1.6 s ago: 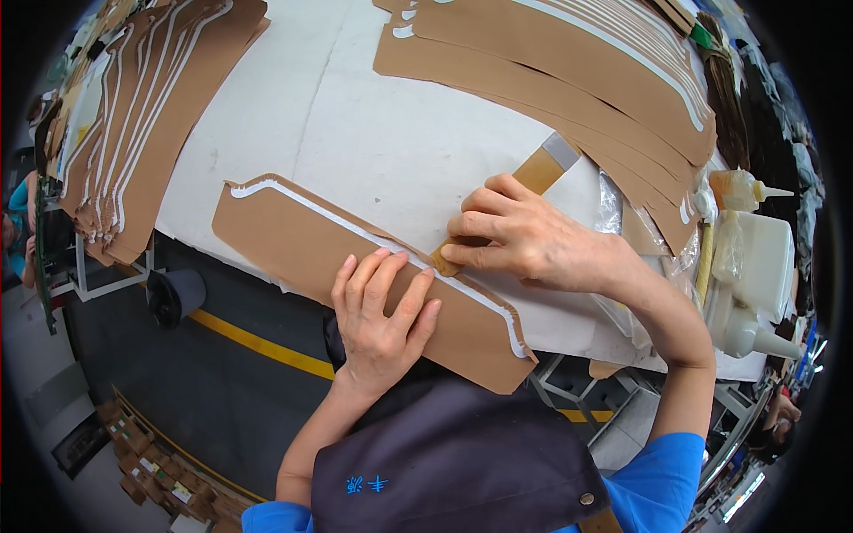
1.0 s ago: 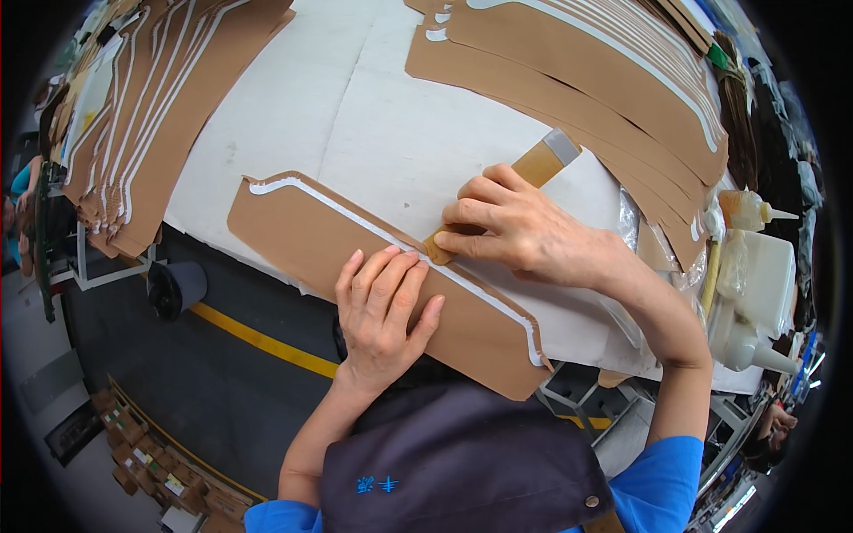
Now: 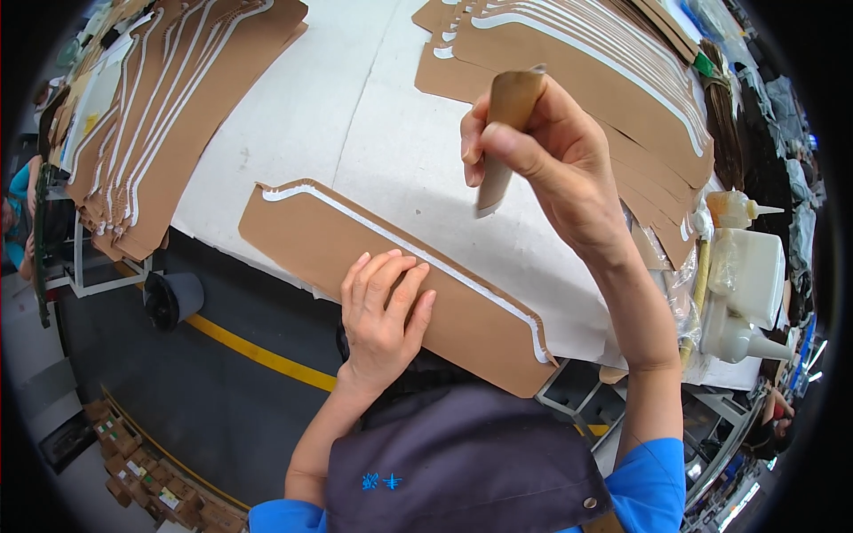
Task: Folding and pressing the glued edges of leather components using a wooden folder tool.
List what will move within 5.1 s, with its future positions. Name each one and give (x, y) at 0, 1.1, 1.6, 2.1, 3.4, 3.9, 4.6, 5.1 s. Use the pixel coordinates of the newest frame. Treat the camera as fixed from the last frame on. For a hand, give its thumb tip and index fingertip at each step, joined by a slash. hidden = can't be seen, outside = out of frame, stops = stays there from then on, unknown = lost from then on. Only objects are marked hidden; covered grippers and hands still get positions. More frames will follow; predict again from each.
wooden folder tool: (505, 133) (651, 321) (571, 317) (583, 324) (568, 256) (561, 244) (552, 234) (550, 235)
tan leather panel with white strip: (392, 284) (416, 293) (405, 282) (407, 287) (404, 243) stops
left hand: (427, 293)/(424, 266) (365, 247)/(378, 217) (489, 334)/(507, 311) (491, 338)/(507, 314) (468, 313)/(494, 274) (481, 322)/(494, 274) (482, 325)/(480, 269) (486, 327)/(479, 269)
right hand: (494, 134)/(463, 112) (668, 341)/(650, 322) (535, 327)/(540, 305) (554, 314)/(564, 295) (515, 258)/(516, 242) (508, 257)/(505, 237) (500, 243)/(498, 222) (495, 238)/(497, 219)

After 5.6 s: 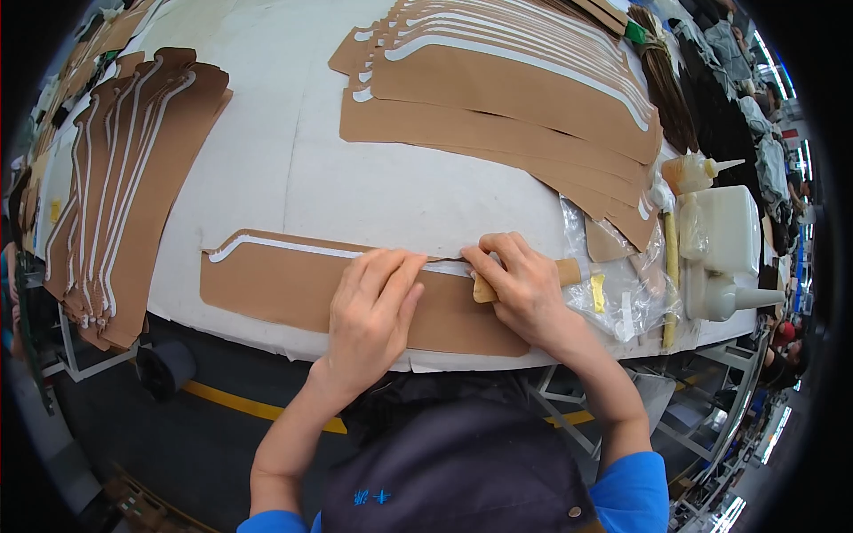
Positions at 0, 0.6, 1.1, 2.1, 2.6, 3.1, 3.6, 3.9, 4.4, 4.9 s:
wooden folder tool: (536, 278) (532, 286) (530, 289) (541, 298) (551, 307) (540, 310) (544, 307) (547, 308) (571, 320) (559, 319)
tan leather panel with white strip: (364, 293) (375, 296) (382, 301) (380, 303) (383, 305) (369, 302) (373, 304) (379, 304) (394, 307) (390, 307)
left hand: (422, 294)/(423, 257) (414, 291)/(440, 259) (388, 296)/(409, 258) (450, 305)/(470, 273) (445, 308)/(471, 277) (452, 307)/(473, 276) (452, 307)/(473, 282) (457, 306)/(480, 282) (449, 308)/(482, 282) (446, 315)/(471, 293)
right hand: (480, 280)/(471, 253) (479, 299)/(472, 273) (470, 302)/(470, 286) (490, 310)/(485, 289) (496, 306)/(499, 287) (493, 307)/(494, 288) (493, 307)/(493, 291) (496, 311)/(495, 292) (520, 324)/(524, 295) (506, 322)/(506, 292)

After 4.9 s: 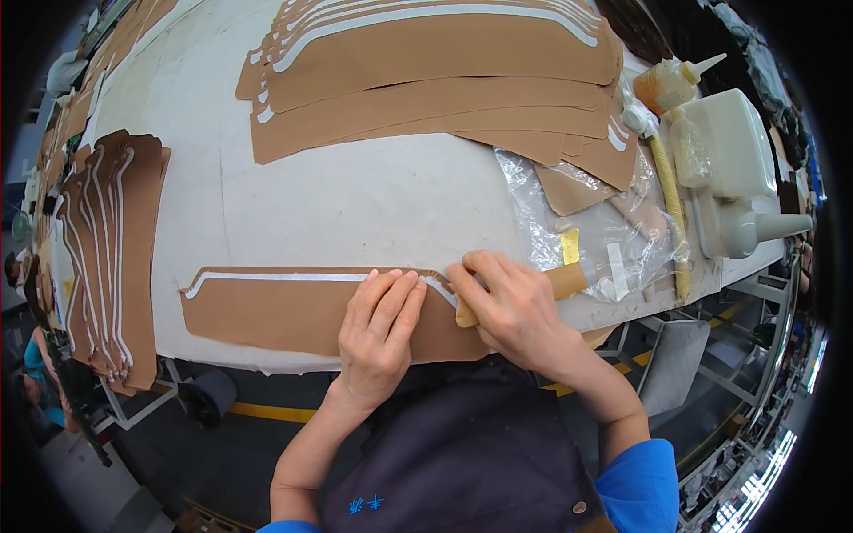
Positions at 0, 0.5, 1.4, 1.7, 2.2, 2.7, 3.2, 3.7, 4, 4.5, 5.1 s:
wooden folder tool: (529, 292) (509, 290) (518, 294) (520, 292) (531, 283) (512, 299) (583, 322) (582, 318) (591, 313) (538, 333) (504, 305)
left hand: (401, 308)/(420, 281) (400, 298)/(406, 269) (410, 309)/(428, 283) (416, 304)/(426, 281) (413, 305)/(437, 279) (414, 299)/(427, 264) (404, 302)/(431, 273) (405, 305)/(443, 271) (395, 309)/(423, 283) (415, 316)/(427, 297) (407, 315)/(421, 286)
right hand: (468, 305)/(458, 273) (447, 296)/(441, 279) (454, 290)/(450, 270) (452, 291)/(444, 278) (499, 259)/(495, 244) (451, 295)/(442, 269) (556, 361)/(558, 330) (525, 324)/(526, 311) (539, 313)/(532, 302) (486, 316)/(493, 306) (469, 309)/(440, 265)

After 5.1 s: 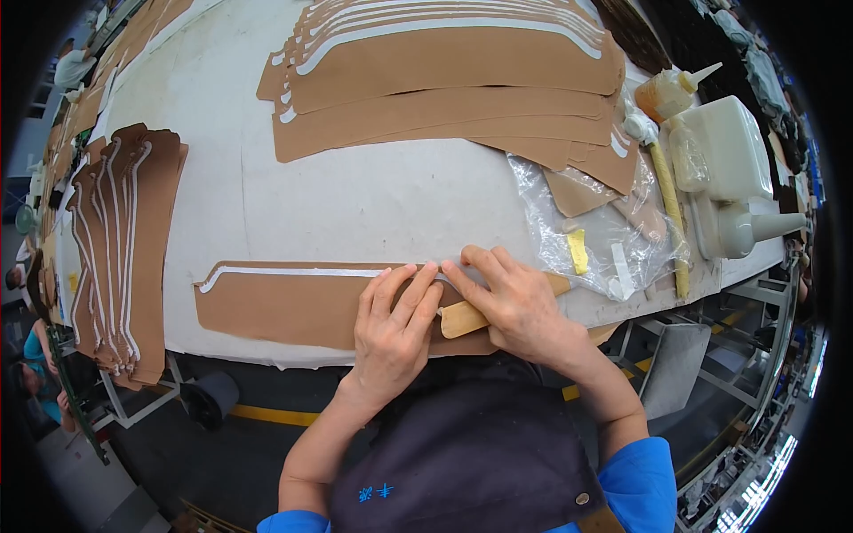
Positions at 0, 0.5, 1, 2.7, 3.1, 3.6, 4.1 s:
wooden folder tool: (513, 301) (508, 303) (524, 298) (469, 247) (468, 243) (478, 230) (506, 257)
right hand: (480, 306)/(454, 262) (468, 309)/(448, 263) (494, 297)/(475, 254) (445, 261)/(458, 249) (444, 256)/(454, 243) (451, 253)/(460, 246) (475, 259)/(481, 248)

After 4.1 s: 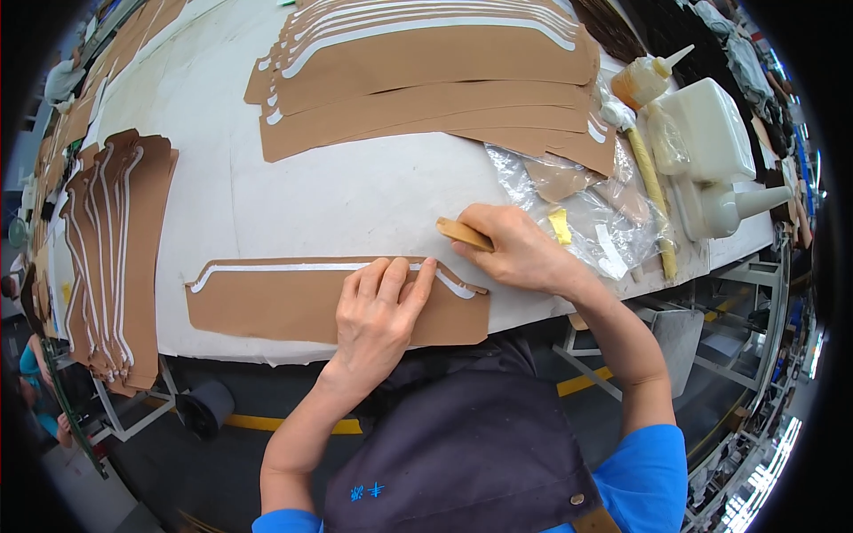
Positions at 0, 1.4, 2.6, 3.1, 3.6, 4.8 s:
wooden folder tool: (490, 245) (479, 283) hidden (602, 182) stops
tan leather panel with white strip: (337, 301) (317, 316) (126, 259) stops
left hand: (400, 297)/(431, 259) (258, 292)/(247, 271) unknown
right hand: (459, 248)/(465, 238) (461, 283)/(448, 249) (543, 156)/(548, 118) (416, 103)/(411, 82) (370, 69)/(372, 65) (371, 102)/(374, 95)

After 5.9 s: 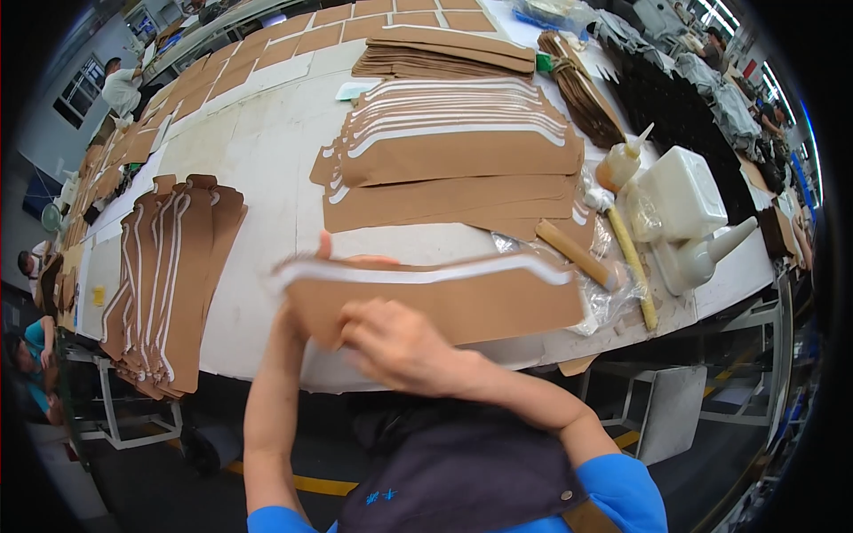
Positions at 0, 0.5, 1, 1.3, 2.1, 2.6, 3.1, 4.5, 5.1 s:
tan leather panel with white strip: (433, 300) (373, 324) (370, 334) (372, 333) (370, 334) (365, 333) (355, 336) (374, 349) (381, 345)
left hand: (319, 245)/(379, 267) (309, 315)/(319, 301) (449, 306)/(447, 301) (450, 313)/(449, 307) (448, 313)/(456, 315) (432, 329)/(442, 311) (383, 337)/(390, 325) (297, 334)/(288, 323) (320, 348)/(306, 331)
right hand: (359, 351)/(354, 331) (474, 296)/(472, 282) (471, 310)/(471, 306) (472, 320)/(470, 314) (489, 337)/(474, 321) (479, 328)/(458, 306) (495, 326)/(471, 306) (322, 317)/(320, 311) (322, 317)/(319, 314)

